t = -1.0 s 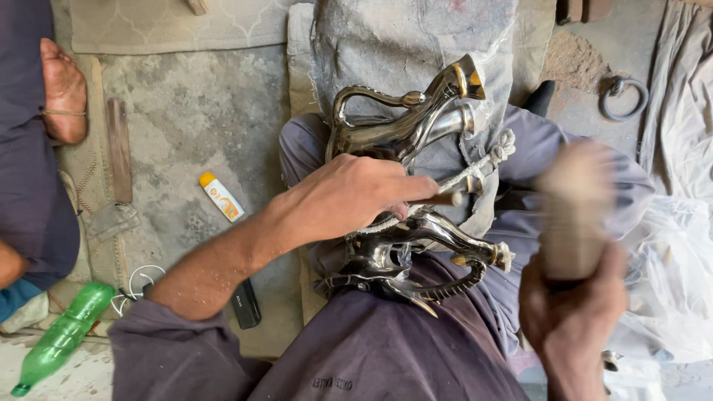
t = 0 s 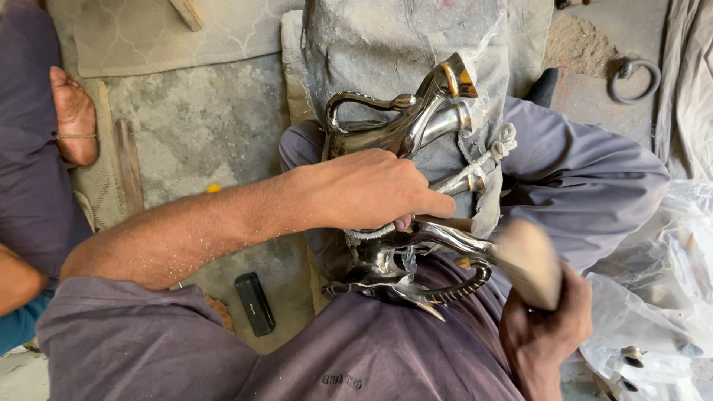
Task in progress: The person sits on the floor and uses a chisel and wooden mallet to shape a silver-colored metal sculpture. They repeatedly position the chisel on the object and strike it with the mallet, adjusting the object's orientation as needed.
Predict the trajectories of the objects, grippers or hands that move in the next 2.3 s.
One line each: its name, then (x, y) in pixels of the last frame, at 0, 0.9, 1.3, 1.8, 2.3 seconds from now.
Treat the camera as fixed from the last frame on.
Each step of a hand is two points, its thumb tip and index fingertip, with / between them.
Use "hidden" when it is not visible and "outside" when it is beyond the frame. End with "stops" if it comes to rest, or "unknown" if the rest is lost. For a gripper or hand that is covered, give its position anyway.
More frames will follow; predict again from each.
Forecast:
wooden mallet: (531, 267) (527, 210) (564, 193) (464, 196) (508, 217)
metal chisel: hidden (420, 188) (346, 181) (349, 205) (400, 201)
left hand: (415, 211)/(436, 209) (391, 201)/(417, 181) (377, 201)/(362, 175) (376, 214)/(359, 195) (391, 217)/(408, 193)
right hand: (525, 274)/(557, 266) (545, 237)/(575, 211) (569, 231)/(596, 207) (542, 206)/(539, 170) (565, 244)/(579, 217)

